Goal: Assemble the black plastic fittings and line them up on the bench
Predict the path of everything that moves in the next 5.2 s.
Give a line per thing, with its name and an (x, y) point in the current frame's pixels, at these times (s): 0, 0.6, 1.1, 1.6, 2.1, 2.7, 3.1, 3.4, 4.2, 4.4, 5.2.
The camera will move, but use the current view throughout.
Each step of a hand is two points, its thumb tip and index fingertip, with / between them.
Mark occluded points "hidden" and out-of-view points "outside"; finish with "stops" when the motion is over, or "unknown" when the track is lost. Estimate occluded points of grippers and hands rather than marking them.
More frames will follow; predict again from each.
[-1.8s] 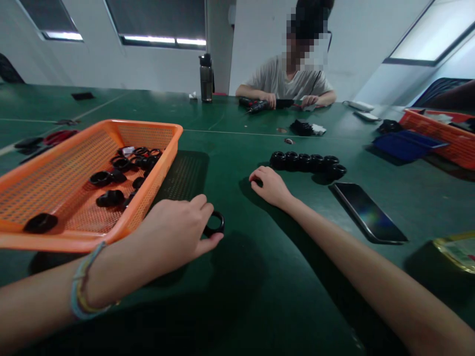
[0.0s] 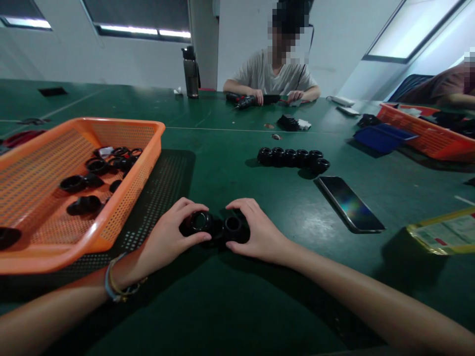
black plastic cap nut: (200, 223) (210, 225) (213, 231) stops
left hand: (210, 230)/(208, 214) (209, 236)/(210, 215) (214, 243)/(214, 223) (216, 243)/(215, 223) (216, 243)/(214, 222) (215, 242)/(215, 223) (216, 241)/(214, 222) (216, 241)/(214, 221) (215, 240)/(214, 222) (215, 240)/(214, 221) (215, 242)/(222, 220)
right hand: (231, 241)/(226, 214) (229, 244)/(223, 215) (230, 240)/(229, 227) stops

